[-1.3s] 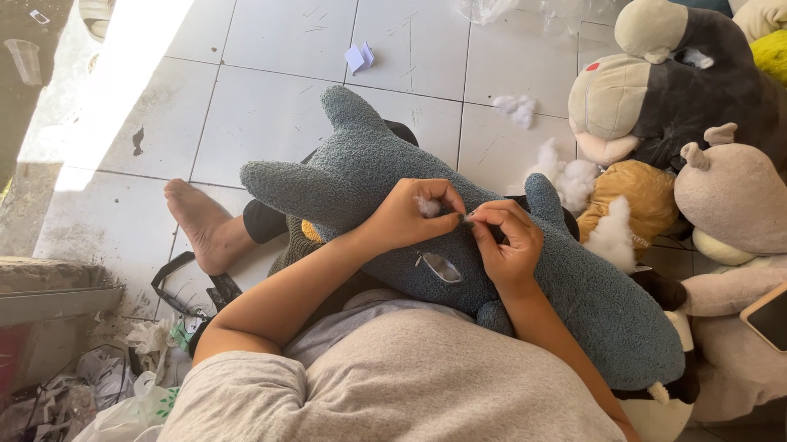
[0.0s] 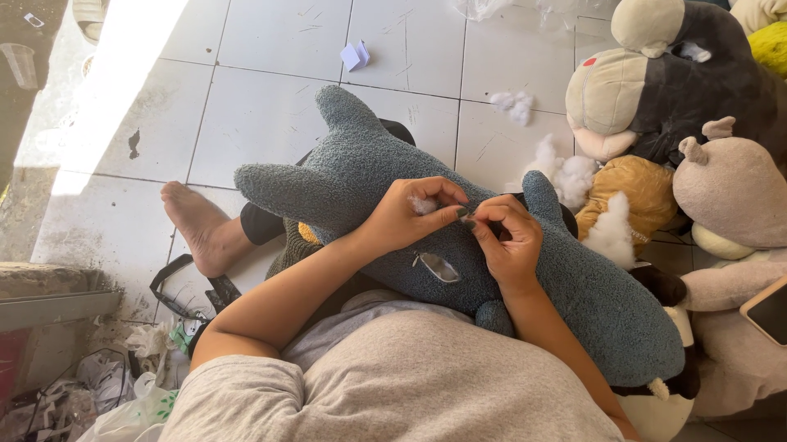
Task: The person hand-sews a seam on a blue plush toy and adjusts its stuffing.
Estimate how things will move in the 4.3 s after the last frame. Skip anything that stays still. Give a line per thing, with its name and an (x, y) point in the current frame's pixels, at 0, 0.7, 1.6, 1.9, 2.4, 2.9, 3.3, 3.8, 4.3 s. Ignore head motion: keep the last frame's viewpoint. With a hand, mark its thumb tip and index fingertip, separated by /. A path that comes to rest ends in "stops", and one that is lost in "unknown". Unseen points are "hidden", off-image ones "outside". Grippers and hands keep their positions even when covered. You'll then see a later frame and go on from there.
small wad of white stuffing: (423, 205) (419, 204) (422, 205) (422, 203) (402, 183) (435, 183) (452, 198) (452, 210) (430, 189)
left hand: (461, 211)/(468, 200) (459, 214)/(465, 207) (460, 213)/(468, 206) (459, 220)/(467, 206) (438, 176)/(446, 190) (424, 193)/(449, 179) (445, 206)/(458, 183) (463, 227)/(474, 190) (434, 195)/(439, 195)
right hand: (468, 216)/(473, 216) (464, 213)/(467, 214) (466, 211)/(469, 216) (461, 219)/(466, 218) (448, 253)/(452, 251) (439, 234)/(444, 216) (456, 231)/(476, 202) (467, 209)/(467, 205) (511, 193)/(512, 193)

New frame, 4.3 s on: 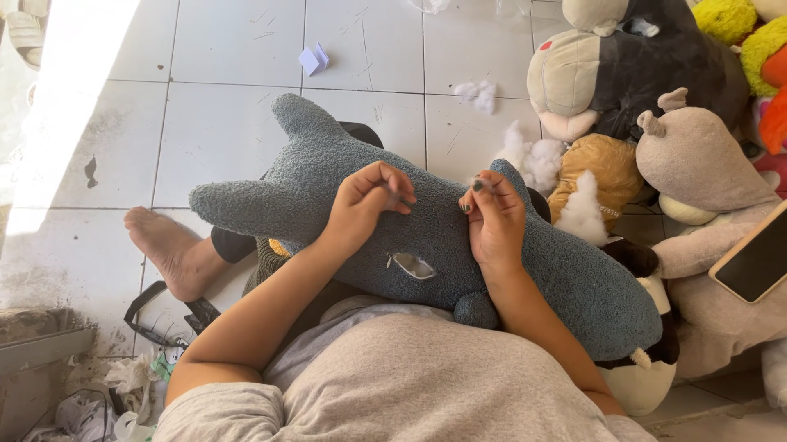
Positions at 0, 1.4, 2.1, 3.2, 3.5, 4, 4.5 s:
small wad of white stuffing: (391, 190) (425, 213) (422, 213) (422, 211) (424, 213) (426, 205) (429, 211)
left hand: (396, 196)/(401, 196) (422, 212)/(429, 204) (420, 209)/(428, 207) (419, 203)/(430, 206) (417, 209)/(431, 205) (420, 209)/(427, 177) (416, 215)/(424, 206)
right hand: (474, 186)/(475, 185) (430, 211)/(435, 208) (430, 211)/(427, 205) (429, 213)/(428, 202) (432, 209)/(432, 209) (428, 209)/(429, 199) (433, 207)/(438, 207)

